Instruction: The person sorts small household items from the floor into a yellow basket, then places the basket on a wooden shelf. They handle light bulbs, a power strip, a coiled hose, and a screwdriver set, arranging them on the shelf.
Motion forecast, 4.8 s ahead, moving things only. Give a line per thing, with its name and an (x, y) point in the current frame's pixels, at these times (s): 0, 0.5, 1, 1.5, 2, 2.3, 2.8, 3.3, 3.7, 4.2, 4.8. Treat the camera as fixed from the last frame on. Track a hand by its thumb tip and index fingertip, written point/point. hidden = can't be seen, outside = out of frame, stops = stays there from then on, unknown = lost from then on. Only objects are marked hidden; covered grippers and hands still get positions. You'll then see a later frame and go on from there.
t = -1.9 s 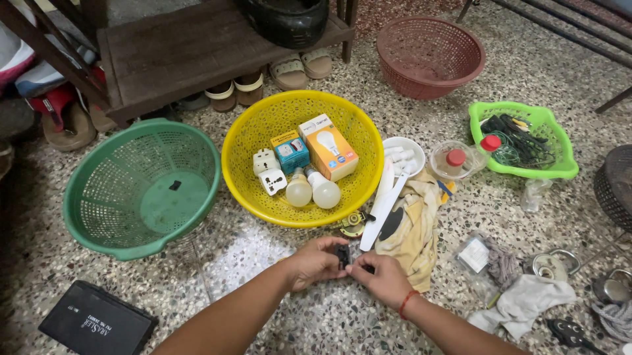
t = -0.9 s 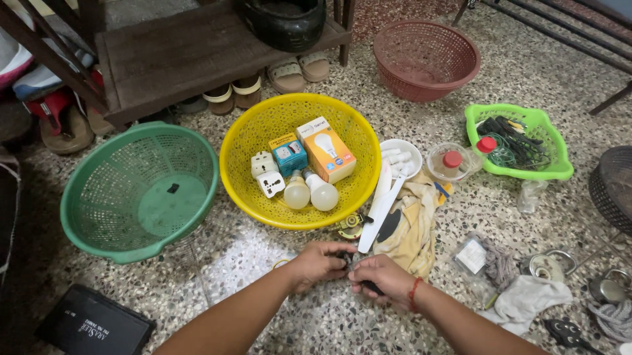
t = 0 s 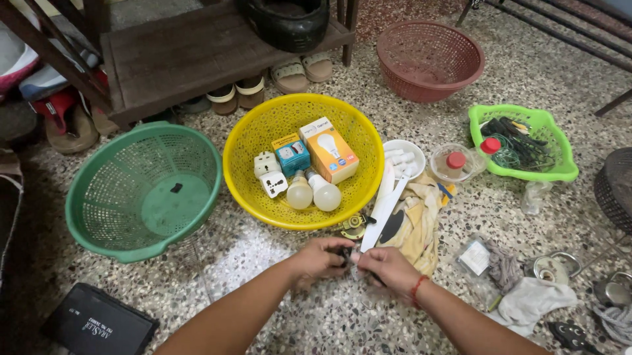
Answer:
small black plastic knob: (342, 254) (333, 251) (331, 251) (325, 237) (319, 221) (314, 210) hidden hidden hidden (279, 203) (279, 203)
small black plastic knob: (373, 277) (370, 263) (378, 250) (377, 240) (375, 229) (374, 221) (310, 189) (310, 210) (305, 205) stops
small white plastic fitting: hidden hidden hidden (328, 261) (331, 262) (332, 226) (292, 206) (288, 202) (286, 199) (282, 195) (282, 195)
left hand: (342, 261)/(353, 246) (336, 260)/(345, 241) (336, 251)/(342, 241) (331, 270)/(325, 254) (329, 270)/(330, 257) (328, 233)/(328, 219) (285, 212)/(291, 201) (279, 202)/(290, 197) (285, 201)/(286, 192) (330, 240)/(328, 236) (292, 264)/(297, 257)
right hand: (354, 258)/(361, 272) (355, 267)/(357, 241) (367, 249)/(365, 246) (358, 276)/(356, 262) (363, 279)/(365, 268) (358, 237)/(362, 234) (305, 204)/(311, 197) (312, 204)/(309, 194) (307, 182)/(310, 183) (345, 240)/(349, 238) (368, 290)/(366, 281)

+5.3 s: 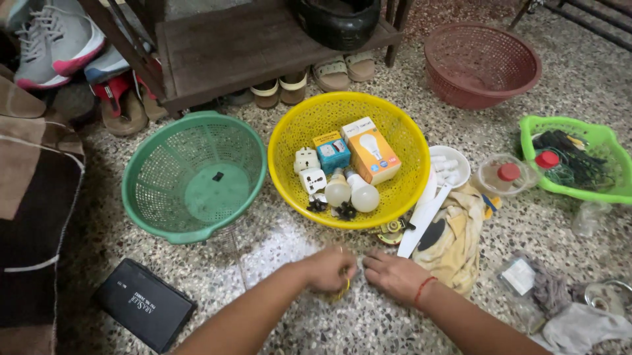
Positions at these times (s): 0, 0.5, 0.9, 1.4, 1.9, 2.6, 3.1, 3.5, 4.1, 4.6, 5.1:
red and brass gas regulator: (392, 232) (392, 232) (392, 232) (392, 232) (392, 232) (392, 232) (392, 232) (392, 232) (399, 236) (405, 240) (393, 188)
coiled yellow wire: (341, 290) (339, 289) (341, 226) (334, 191) hidden hidden hidden (295, 186) stops
white electrical plug: (335, 284) (337, 285) (337, 225) (338, 187) (324, 206) (317, 207) (318, 207) (316, 205) stops
left hand: (344, 279)/(347, 275) (348, 285)/(349, 276) (346, 214)/(346, 209) (329, 186)/(322, 182) (314, 196)/(314, 193) (307, 208)/(312, 198) (311, 195)/(313, 195) (334, 197)/(339, 196) (386, 224)/(366, 226) (381, 197)/(369, 209) (381, 185)/(387, 184)
right hand: (379, 281)/(374, 273) (360, 231)/(365, 219) (357, 194)/(355, 184) (342, 204)/(344, 188) (384, 176)/(373, 174) (410, 184)/(402, 182) (350, 213)/(332, 203) (398, 203)/(395, 193) (389, 247)/(384, 228) (399, 249)/(409, 223) (396, 189)/(397, 174)

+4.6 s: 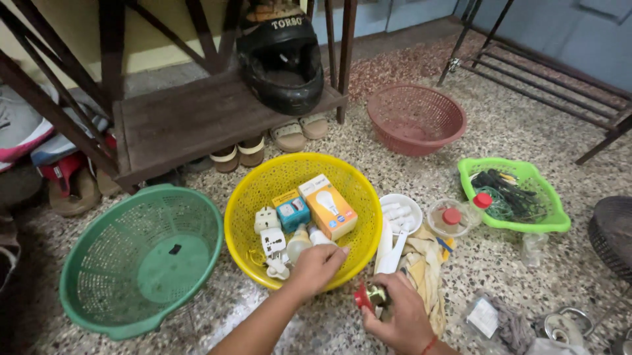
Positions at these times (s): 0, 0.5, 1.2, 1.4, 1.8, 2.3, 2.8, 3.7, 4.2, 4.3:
yellow plastic basket: (303, 222) (303, 222) (303, 222) (303, 222) (303, 222) (312, 216) (312, 215) (354, 143) (371, 55) (375, 28)
red and brass gas regulator: (370, 297) (355, 241) (346, 242) (346, 243) (346, 242) (418, 153) stops
left hand: (345, 252)/(335, 265) (344, 240)/(350, 238) (347, 246)/(351, 249) (347, 247)/(352, 250) (347, 247)/(354, 252) (354, 254)/(346, 263) (334, 282)/(336, 276) (273, 165)/(265, 143) (276, 87)/(261, 49) (276, 63)/(260, 23)
right hand: (366, 307)/(372, 278) (359, 243)/(359, 226) (349, 239)/(355, 230) (350, 235)/(357, 226) (354, 241)/(357, 237) (363, 245)/(369, 213) (359, 254)/(358, 242) (421, 180)/(413, 178) (446, 115)/(433, 118) (456, 100)/(443, 106)

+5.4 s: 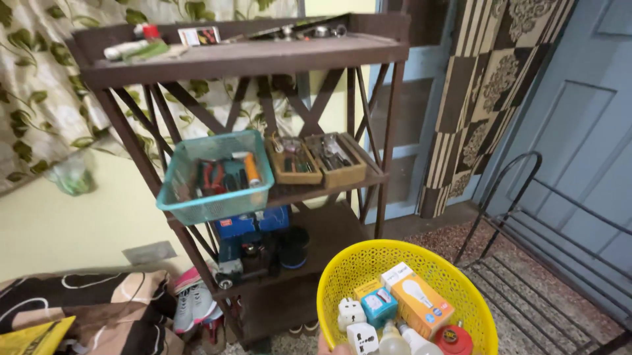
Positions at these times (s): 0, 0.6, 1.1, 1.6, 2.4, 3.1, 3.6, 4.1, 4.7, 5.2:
yellow plastic basket: (407, 311) (397, 298) (397, 273) (389, 264) (376, 267) (371, 272) (343, 261) (336, 251) (334, 245) (330, 249)
blue and black polishing disc: (292, 256) (292, 256) (292, 256) (292, 256) (292, 256) (293, 263) (288, 265) stops
left hand: (348, 331)/(339, 301) (347, 338)/(327, 306) (363, 317)/(339, 291) (358, 294)/(342, 283) (311, 263)/(310, 258) (317, 264)/(314, 249) (312, 259)/(309, 246) (311, 261)/(309, 249) (308, 259)/(306, 251) (308, 257)/(301, 248)
right hand: (460, 335)/(462, 329) (437, 354)/(437, 338) (441, 324)/(436, 311) (423, 312)/(417, 298) (393, 280)/(395, 272) (390, 281)/(390, 276) (369, 272)/(366, 270) (359, 256)/(357, 254) (352, 250)/(351, 246) (351, 251)/(350, 251)

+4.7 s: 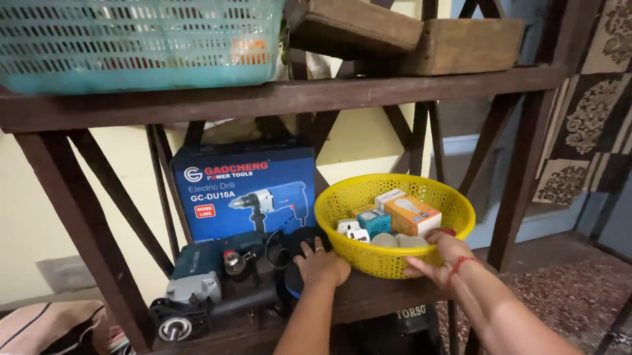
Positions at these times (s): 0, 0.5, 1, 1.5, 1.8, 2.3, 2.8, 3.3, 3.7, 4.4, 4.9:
yellow plastic basket: (394, 226) (393, 225) (395, 216) (396, 215) (398, 224) (409, 230) (401, 226) stops
blue and black polishing disc: (296, 279) (299, 280) (309, 266) stops
left hand: (341, 258)/(335, 245) (340, 255)/(324, 240) (366, 255)/(350, 237) (416, 257)/(404, 234) (417, 256)/(414, 244) (420, 269)/(420, 253) outside outside outside outside outside
right hand: (429, 239)/(423, 235) (436, 233)/(426, 238) (485, 275)/(473, 275) (507, 290)/(493, 289) (520, 292)/(503, 289) (514, 288)/(503, 287) outside outside outside outside outside

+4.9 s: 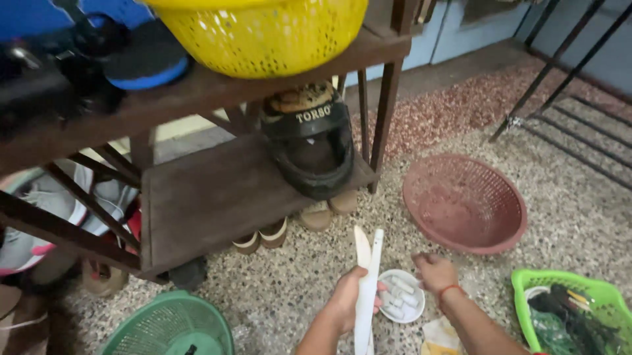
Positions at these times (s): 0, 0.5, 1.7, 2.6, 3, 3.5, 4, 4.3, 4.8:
white plastic blade: (368, 291) (413, 177) outside outside outside outside stops
white plastic blade: (362, 261) (394, 148) outside outside outside outside outside outside outside
left hand: (363, 269)/(380, 282) (388, 159)/(403, 162) outside outside outside outside outside outside (234, 5)/outside
right hand: (413, 258)/(416, 258) (430, 125)/(427, 123) outside outside outside outside outside outside outside

